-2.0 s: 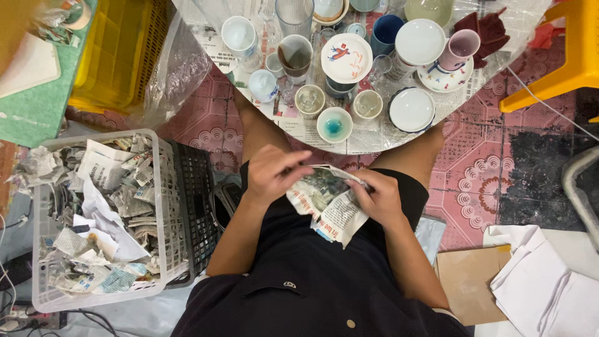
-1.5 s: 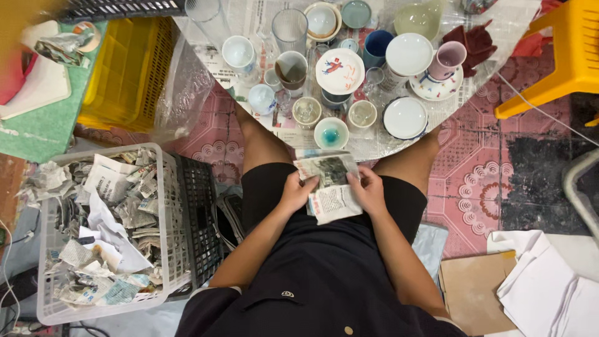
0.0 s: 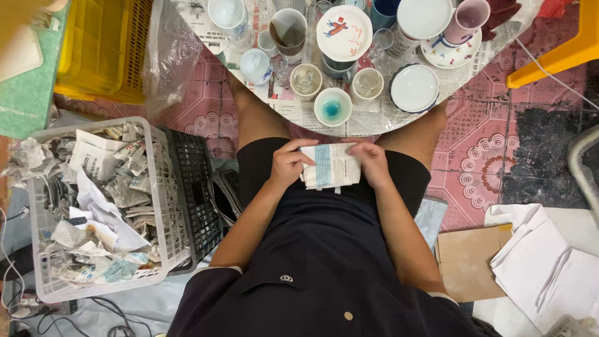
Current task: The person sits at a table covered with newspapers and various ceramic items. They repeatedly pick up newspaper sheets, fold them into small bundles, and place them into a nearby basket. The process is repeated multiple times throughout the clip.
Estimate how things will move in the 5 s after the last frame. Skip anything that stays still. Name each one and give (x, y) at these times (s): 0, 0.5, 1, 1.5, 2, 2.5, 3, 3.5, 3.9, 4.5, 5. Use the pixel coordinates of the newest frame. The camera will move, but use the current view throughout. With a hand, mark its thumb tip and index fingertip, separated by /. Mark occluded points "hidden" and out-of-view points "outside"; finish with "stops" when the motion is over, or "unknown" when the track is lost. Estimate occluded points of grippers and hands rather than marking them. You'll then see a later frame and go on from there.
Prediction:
newspaper piece with blue stripe and dark photo: (330, 166) (328, 155) (325, 154) (326, 149) (328, 160) (329, 157) (332, 160) (333, 168) (334, 150) stops
left hand: (303, 159)/(314, 159) (319, 150)/(319, 145) (330, 167)/(328, 145) (323, 151)/(323, 145) (309, 160)/(324, 148) (318, 160)/(324, 157) (329, 157)/(328, 146) (333, 163)/(334, 161) (327, 150)/(326, 139) (318, 157)/(327, 157) (326, 152)/(328, 146)
right hand: (358, 149)/(350, 152) (340, 156)/(344, 142) (339, 155)/(342, 152) (337, 153)/(341, 153) (345, 152)/(344, 149) (352, 149)/(342, 135) (345, 157)/(346, 135) (346, 148)/(341, 144) (340, 153)/(338, 142) (348, 152)/(342, 156) (353, 154)/(344, 147)

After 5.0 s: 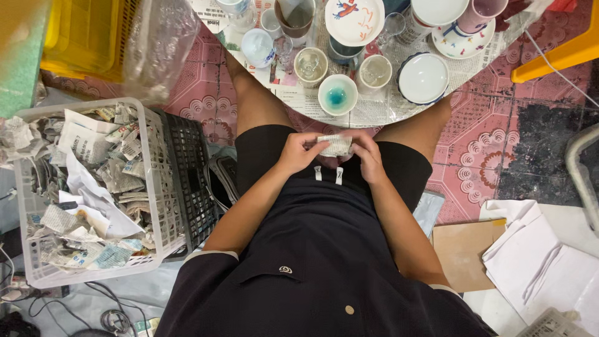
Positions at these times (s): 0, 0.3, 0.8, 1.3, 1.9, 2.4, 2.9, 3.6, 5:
newspaper piece with blue stripe and dark photo: (334, 146) (336, 145) (329, 146) (244, 157) (116, 143) hidden hidden hidden hidden
left hand: (326, 145)/(328, 139) (329, 145)/(331, 139) (322, 144)/(326, 135) (230, 159)/(226, 139) (120, 155)/(110, 145) (136, 146)/(129, 145) (136, 148)/(129, 151) (123, 153)/(108, 146) outside
right hand: (353, 148)/(344, 141) (342, 143)/(337, 143) (337, 144)/(332, 146) (260, 161)/(246, 142) (231, 211)/(204, 175) (229, 210)/(204, 180) (232, 211)/(207, 183) (241, 200)/(223, 185) outside

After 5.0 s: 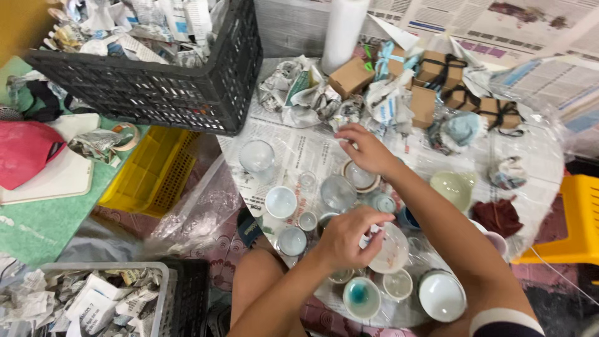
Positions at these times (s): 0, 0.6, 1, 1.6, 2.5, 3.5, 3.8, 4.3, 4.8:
large newspaper sheet with green and yellow panels: (309, 94) (298, 93) (325, 84) (405, 186) (452, 203) (432, 208) (391, 163) (393, 155) (416, 176)
brown ceramic dish: hidden hidden hidden hidden (399, 223) (468, 222) (520, 195) (474, 180) (463, 176)
left hand: (380, 232)/(388, 216) (362, 219)/(365, 200) (363, 202)/(362, 186) (377, 242)/(386, 227) (385, 257)/(386, 233) (359, 217)/(369, 208) (323, 193)/(323, 178) (324, 196)/(321, 181) (336, 204)/(335, 187)
right hand: (341, 144)/(334, 136) (330, 124)/(320, 125) (379, 127)/(369, 121) (392, 286)/(390, 278) (435, 254)/(487, 231) (494, 228)/(562, 211) (541, 199)/(548, 188) (480, 183)/(486, 175) (459, 189)/(472, 181)

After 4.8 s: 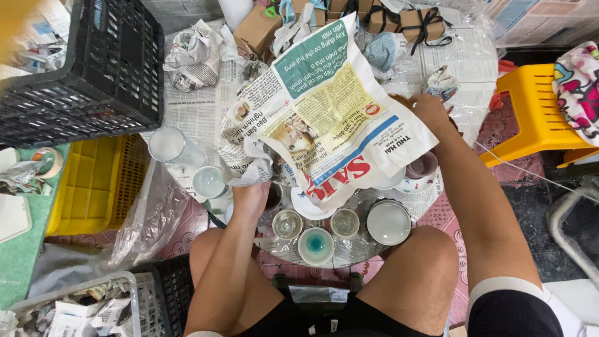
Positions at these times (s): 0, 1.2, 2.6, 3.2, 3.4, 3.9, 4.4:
large newspaper sheet with green and yellow panels: (328, 117) (320, 269) (327, 271) (326, 273) (327, 266) (336, 251) (275, 299)
brown ceramic dish: (401, 101) (375, 120) stops
left hand: (264, 167)/(259, 151) (283, 184)/(299, 167) (273, 244)/(270, 233) (259, 251)/(253, 261) (250, 250)/(253, 248) (266, 233)/(268, 226) (189, 315)/(190, 304)
right hand: (396, 116)/(409, 104) (350, 223)/(349, 213) (381, 224)/(381, 215) (378, 239)/(385, 240) (381, 234)/(388, 237) (385, 225)/(387, 224) (328, 266)/(338, 233)

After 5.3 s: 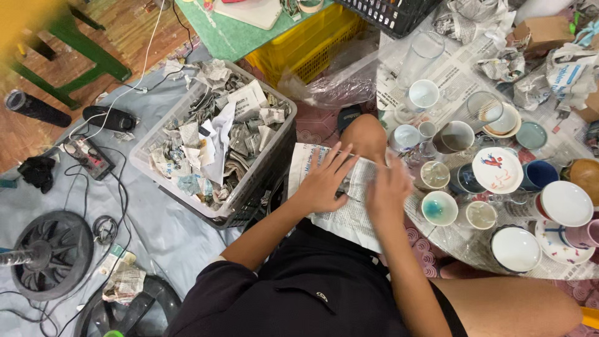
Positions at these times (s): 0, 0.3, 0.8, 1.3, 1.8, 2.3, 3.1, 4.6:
large newspaper sheet with green and yellow panels: (344, 198) (342, 199) (340, 199) (341, 189) (333, 195) (343, 180) (347, 157) (352, 180)
left hand: (344, 199)/(354, 157) (349, 198)/(356, 158) (325, 163)/(333, 154) (317, 161)/(321, 159) (321, 164)/(324, 154) (297, 140)/(286, 113) (312, 157)/(313, 145) (341, 182)/(342, 159)
right hand: (370, 185)/(381, 155) (352, 183)/(367, 158) (369, 185)/(382, 166) (374, 178)/(386, 155) (355, 181)/(357, 159) (380, 172)/(380, 166) (388, 164)/(387, 157) (374, 185)/(394, 160)

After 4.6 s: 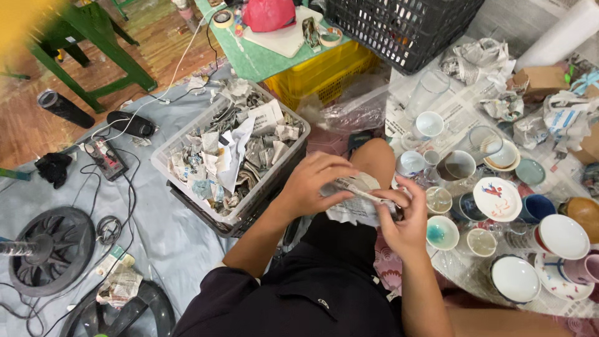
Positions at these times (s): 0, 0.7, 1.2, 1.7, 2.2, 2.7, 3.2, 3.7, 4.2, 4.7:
large newspaper sheet with green and yellow panels: (358, 197) (380, 239) (375, 248) (382, 246) (419, 268) (391, 250) (390, 262) (388, 254) (394, 270) (396, 250)
left hand: (348, 197)/(351, 175) (375, 227)/(368, 214) (379, 229)/(377, 215) (393, 221)/(392, 216) (405, 241)/(407, 234) (388, 237)/(389, 230) (379, 240)/(384, 236) (377, 224)/(385, 227) (396, 253)/(411, 252) (390, 247)/(393, 244)
right hand: (378, 204)/(398, 181) (440, 227)/(429, 223) (432, 236)/(426, 231) (431, 254)/(431, 253) (391, 274)/(413, 257) (395, 263)/(399, 256) (411, 266)/(414, 260) (411, 277)/(403, 264) (399, 267)/(406, 259) (400, 263)/(404, 257)

